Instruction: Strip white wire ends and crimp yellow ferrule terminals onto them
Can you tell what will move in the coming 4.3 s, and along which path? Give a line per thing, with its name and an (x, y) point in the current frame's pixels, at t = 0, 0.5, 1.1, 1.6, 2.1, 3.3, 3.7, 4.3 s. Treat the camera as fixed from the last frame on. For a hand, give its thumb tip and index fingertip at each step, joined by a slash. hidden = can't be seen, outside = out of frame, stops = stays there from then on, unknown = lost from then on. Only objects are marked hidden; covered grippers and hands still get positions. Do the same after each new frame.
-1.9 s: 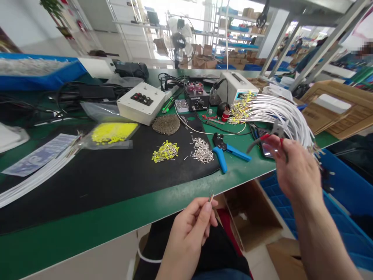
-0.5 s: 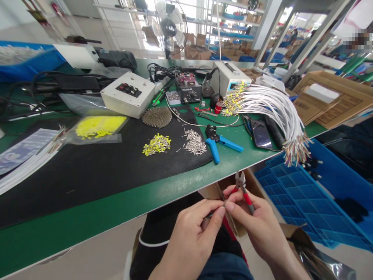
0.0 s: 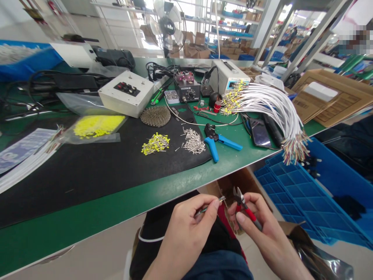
red-handled cutting pliers: (242, 204) (239, 216) (247, 216) (253, 215) (253, 208) (226, 126) (225, 130) (225, 130)
white multi-core cable: (142, 239) (149, 235) (163, 230) (178, 225) (179, 224) hidden outside (10, 199)
left hand: (219, 202)/(223, 208) (227, 205)/(234, 206) (238, 205)/(244, 205) (247, 202)/(251, 206) (248, 195)/(247, 206) unknown
right hand: (239, 211)/(239, 204) (238, 224)/(231, 214) (246, 223)/(240, 220) (254, 219)/(250, 225) (253, 205)/(251, 215) (224, 128)/(228, 123) (209, 142)/(222, 132) (207, 152)/(221, 137)

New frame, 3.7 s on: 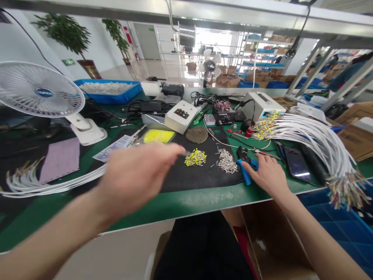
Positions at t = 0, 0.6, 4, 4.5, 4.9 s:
white multi-core cable: (135, 137) (150, 180) stops
yellow ferrule terminal: hidden hidden (253, 228) (252, 228) (254, 218)
left hand: (177, 173)/(183, 165) (189, 168)/(191, 167) (241, 225)/(246, 229) (243, 227)/(246, 229) (231, 227)/(234, 222)
right hand: (245, 163)/(257, 155) (240, 172)/(254, 160) unknown

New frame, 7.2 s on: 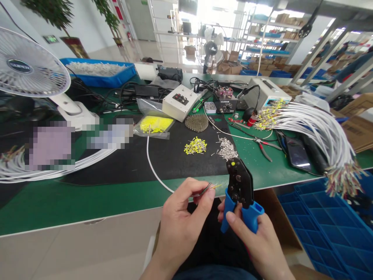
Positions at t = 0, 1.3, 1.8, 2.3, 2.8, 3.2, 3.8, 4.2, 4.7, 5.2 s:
white multi-core cable: (153, 170) (146, 171) (146, 170) (150, 167) (155, 165) (159, 166) (157, 167) (155, 174) (153, 182) (148, 178)
blue-handled crimping tool: (241, 196) (234, 218) (231, 221) (229, 221) (229, 221) (229, 223) (229, 223) (228, 216) (229, 216) (245, 210)
yellow ferrule terminal: (233, 163) (219, 185) (216, 190) (212, 196) hidden hidden hidden (217, 197) (220, 195) (215, 172)
left hand: (210, 194)/(211, 195) (208, 194)/(208, 198) (208, 196)/(209, 202) (207, 200)/(210, 208) (208, 201)/(213, 206) (208, 204)/(215, 202) (210, 208)/(219, 204) (212, 209)/(221, 201) (213, 203)/(221, 197) (212, 177)/(214, 175)
right hand: (227, 212)/(226, 217) (220, 234)/(228, 225) (223, 233)/(223, 211) (228, 237)/(226, 206) (235, 238)/(229, 210) (236, 234)/(231, 208) (229, 233)/(227, 213) (223, 220)/(222, 215) (219, 220)/(217, 214) (240, 220)/(229, 208)

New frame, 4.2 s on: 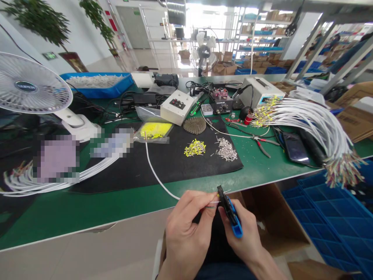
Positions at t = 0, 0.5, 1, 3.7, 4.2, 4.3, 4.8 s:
blue-handled crimping tool: (230, 213) (230, 213) (245, 206) hidden hidden hidden (263, 239)
yellow ferrule terminal: (218, 195) (220, 193) (214, 172) stops
left hand: (212, 206)/(220, 198) (213, 200)/(219, 195) (212, 177)/(214, 175) (245, 208)/(248, 208) (246, 209)/(249, 208) (247, 210)/(249, 209) (216, 193)/(213, 186)
right hand: (225, 217)/(224, 213) (221, 217)/(219, 212) (240, 215)/(229, 205) unknown

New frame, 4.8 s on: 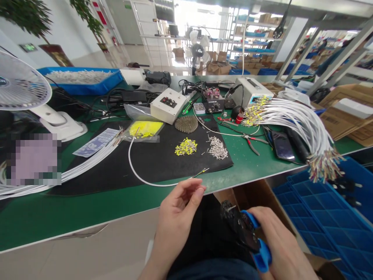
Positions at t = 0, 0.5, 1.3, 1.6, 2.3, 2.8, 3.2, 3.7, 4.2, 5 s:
white multi-core cable: (142, 180) (145, 180) (151, 195) (150, 194) (147, 193) (146, 190) (144, 191) (142, 189) (138, 186) (138, 184)
blue-handled crimping tool: (248, 233) (253, 224) (248, 180) (249, 178) (250, 179) (239, 181) (237, 181) (238, 190) (229, 205) (221, 199)
yellow ferrule terminal: (204, 170) (205, 170) (219, 182) (223, 189) (224, 189) (225, 209) (218, 191) (197, 173) (198, 171) (189, 177)
yellow ferrule terminal: hidden hidden (243, 147) (247, 144) (248, 145) (221, 155) (231, 148) (230, 157) (216, 173) (202, 183)
left hand: (203, 191)/(200, 183) (199, 178)/(200, 172) (213, 193)/(213, 192) (216, 198)/(215, 198) (216, 200)/(219, 197) (207, 209)/(216, 212) (208, 201)/(208, 191) (204, 183)/(205, 184) (205, 181)/(204, 182) (198, 186)/(200, 185)
right hand: (255, 249)/(244, 221) (260, 241)/(250, 210) (226, 198)/(227, 201) (224, 196)/(224, 195) (223, 196)/(224, 194) (226, 200)/(228, 202) (221, 201)/(224, 203) (224, 203)/(223, 199) (217, 218)/(221, 212) (223, 206)/(219, 182)

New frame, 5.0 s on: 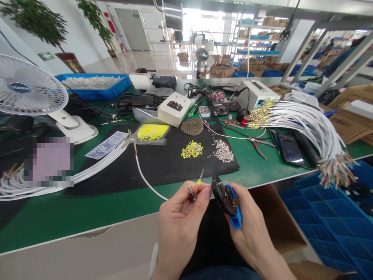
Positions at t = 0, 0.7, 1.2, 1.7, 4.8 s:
yellow ferrule terminal: (199, 181) (199, 182) (210, 192) (215, 191) (215, 172)
yellow ferrule terminal: (211, 187) (217, 190) (221, 192) (222, 191) (218, 173)
left hand: (208, 190)/(210, 190) (208, 190)/(212, 189) (215, 199)/(218, 202) (217, 201)/(221, 201) (242, 215)/(238, 218)
right hand: (232, 210)/(227, 186) (226, 208)/(223, 189) (223, 207)/(220, 198) (217, 210)/(216, 206) unknown

